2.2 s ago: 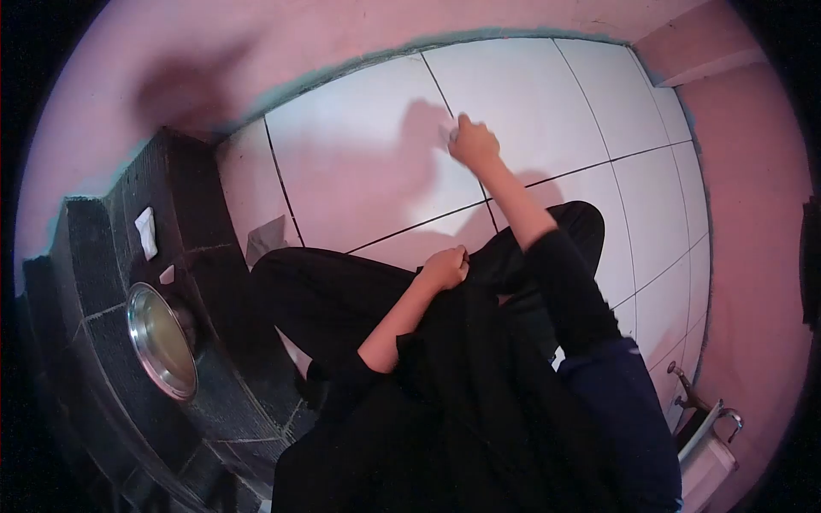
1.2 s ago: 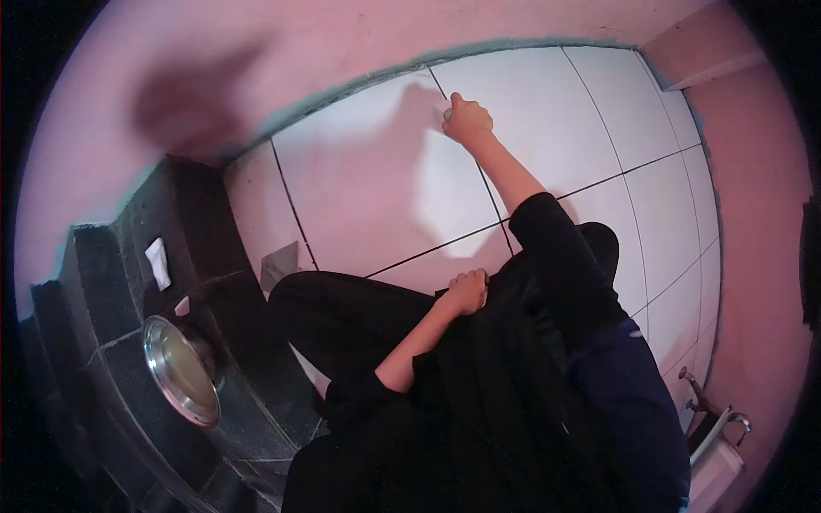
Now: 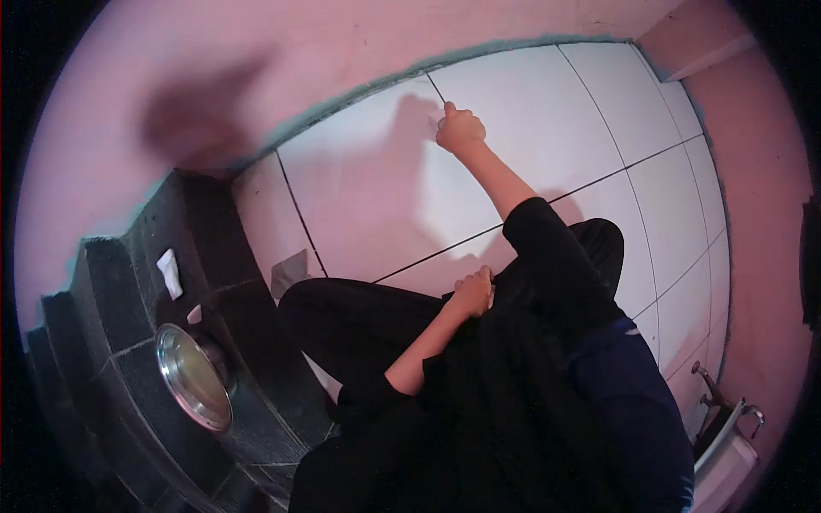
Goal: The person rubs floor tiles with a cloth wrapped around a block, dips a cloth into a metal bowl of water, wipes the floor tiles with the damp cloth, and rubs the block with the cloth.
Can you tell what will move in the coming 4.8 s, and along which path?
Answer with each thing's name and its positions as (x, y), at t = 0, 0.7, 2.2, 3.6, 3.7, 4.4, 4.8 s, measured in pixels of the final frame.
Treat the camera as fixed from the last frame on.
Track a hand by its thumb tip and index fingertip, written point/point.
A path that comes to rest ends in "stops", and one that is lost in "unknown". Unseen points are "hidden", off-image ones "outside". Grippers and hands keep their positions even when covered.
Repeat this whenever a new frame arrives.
white block wrapped in a grey-green cloth: (441, 123) (471, 221) (444, 162) (433, 143) (446, 169) (431, 164) (427, 154)
right hand: (444, 122)/(449, 105) (474, 233)/(481, 212) (442, 168)/(452, 144) (436, 147)/(441, 126) (447, 175)/(453, 150) (435, 170)/(440, 150) (427, 160)/(434, 135)

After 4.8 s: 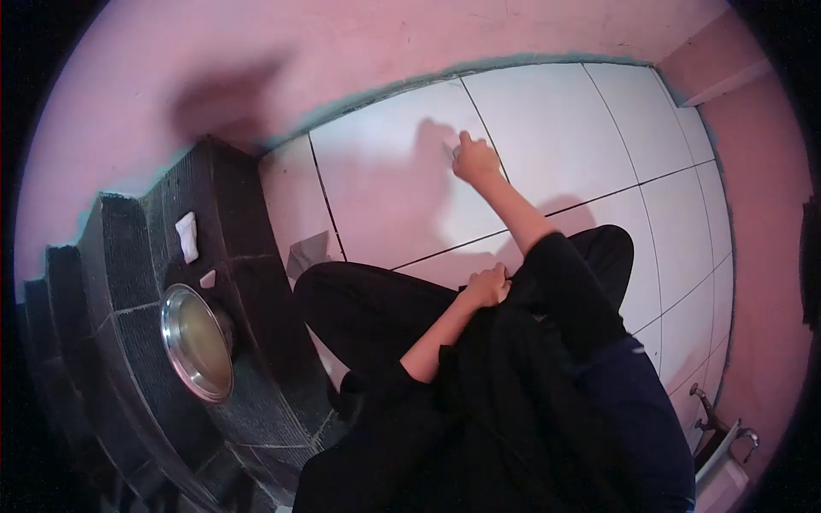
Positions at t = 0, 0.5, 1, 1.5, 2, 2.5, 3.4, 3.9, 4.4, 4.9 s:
white block wrapped in a grey-green cloth: (457, 150) (463, 204) (435, 141) (464, 220) (442, 152) (572, 197) (553, 197) stops
grey-green wiping cloth: (308, 251) (308, 251) (308, 251) (308, 251) (308, 251) (308, 251) (308, 251) (308, 251) (311, 243) (292, 232)
left hand: (507, 280)/(501, 272) (508, 289)/(510, 270) (508, 284)/(502, 275) (514, 282)/(513, 266) (507, 280)/(500, 272) (494, 277)/(487, 271) (289, 234)/(272, 220) (206, 250)/(188, 250) (304, 252)/(295, 247) (300, 231)/(294, 234)
right hand: (457, 156)/(465, 133) (466, 215)/(472, 193) (436, 147)/(443, 125) (466, 238)/(473, 213) (443, 155)/(453, 140) (581, 184)/(569, 184) (561, 182)/(551, 180) stops

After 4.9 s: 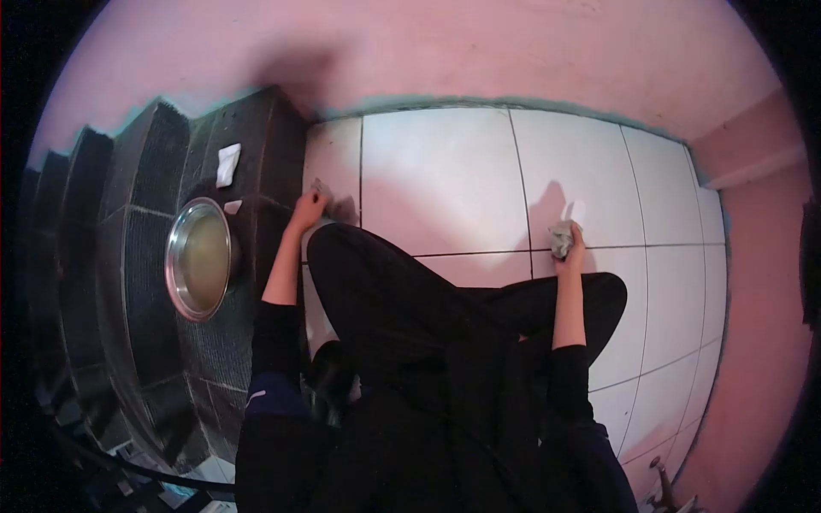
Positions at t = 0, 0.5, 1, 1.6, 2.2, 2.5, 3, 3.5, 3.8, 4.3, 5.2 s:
grey-green wiping cloth: (323, 195) (473, 193) (514, 238) (511, 240) (515, 167) (521, 223) (509, 176) (516, 123) (511, 120) (494, 117) (485, 140)
left hand: (331, 197)/(323, 199) (475, 185)/(470, 186) (528, 260)/(532, 234) (507, 258)/(527, 238) (512, 177)/(526, 161) (519, 237)/(537, 228) (505, 197)/(523, 184) (520, 138)/(529, 124) (523, 132)/(523, 116) (504, 128)/(504, 113) (484, 157)/(494, 142)

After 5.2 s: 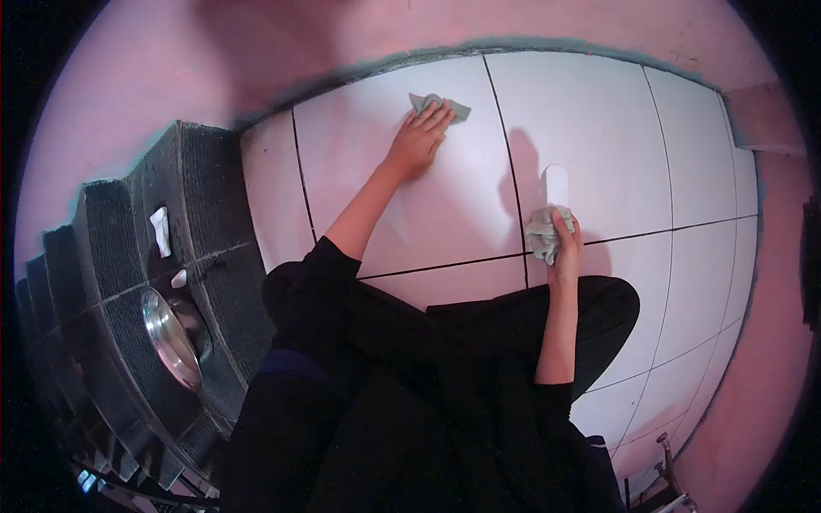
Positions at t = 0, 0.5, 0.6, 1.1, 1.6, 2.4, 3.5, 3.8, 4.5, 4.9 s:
white block wrapped in a grey-green cloth: (549, 223) (547, 224) (547, 223) (550, 226) (547, 224) (551, 223) (548, 222) (547, 223) (546, 244) (556, 233)
grey-green wiping cloth: (437, 109) (450, 170) (454, 183) (458, 195) (431, 101) (496, 212) (374, 117) (480, 186) (288, 223) (146, 384)
left hand: (441, 133)/(452, 110) (446, 197)/(461, 170) (449, 211)/(465, 185) (448, 222)/(467, 198) (433, 120)/(441, 93) (496, 237)/(510, 211) (390, 133)/(383, 111) (477, 208)/(487, 181) (253, 223)/(279, 192) (138, 390)/(133, 369)

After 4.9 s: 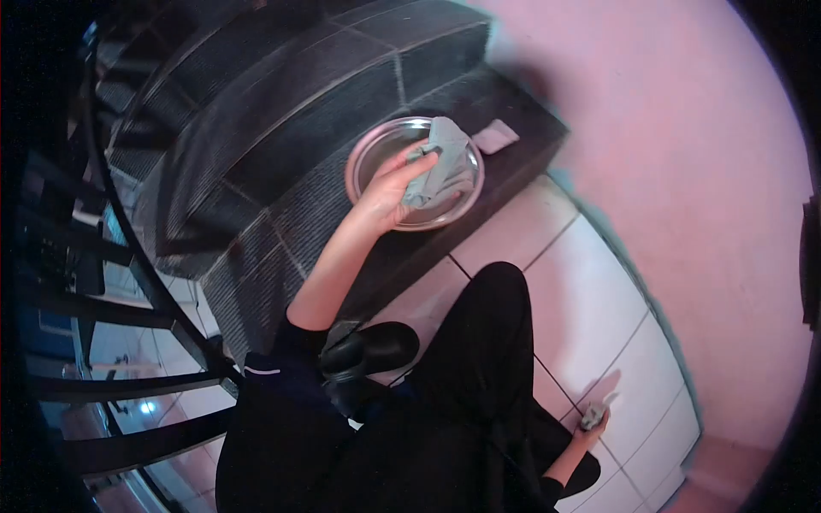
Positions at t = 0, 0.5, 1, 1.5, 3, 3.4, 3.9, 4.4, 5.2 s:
grey-green wiping cloth: (440, 164) (416, 158) (422, 172) (414, 174) (394, 134) (406, 167) (395, 142) (404, 149) (392, 147)
left hand: (432, 151)/(448, 141) (427, 176)/(431, 153) (430, 191)/(424, 160) (410, 180)/(395, 159) (388, 127)/(383, 120) (404, 174)/(405, 162) (393, 139)/(389, 132) (375, 126)/(396, 125) (377, 130)/(399, 128)

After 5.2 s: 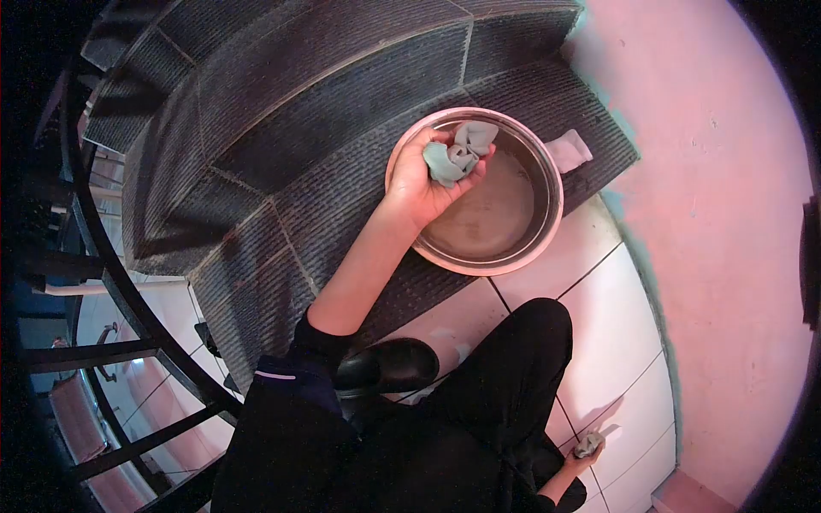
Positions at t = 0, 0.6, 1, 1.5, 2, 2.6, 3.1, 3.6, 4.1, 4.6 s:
grey-green wiping cloth: (458, 153) (455, 175) (452, 177) (463, 161) (624, 261) (618, 424) (645, 397) (598, 377) (596, 403) (601, 312)
left hand: (442, 125)/(469, 126) (478, 135)/(470, 166) (466, 128)/(465, 169) (470, 127)/(471, 135) (632, 237)/(654, 239) (635, 417)/(637, 408) (626, 413)/(634, 404) (598, 388)/(616, 374) (594, 419)/(612, 402) (607, 318)/(613, 297)

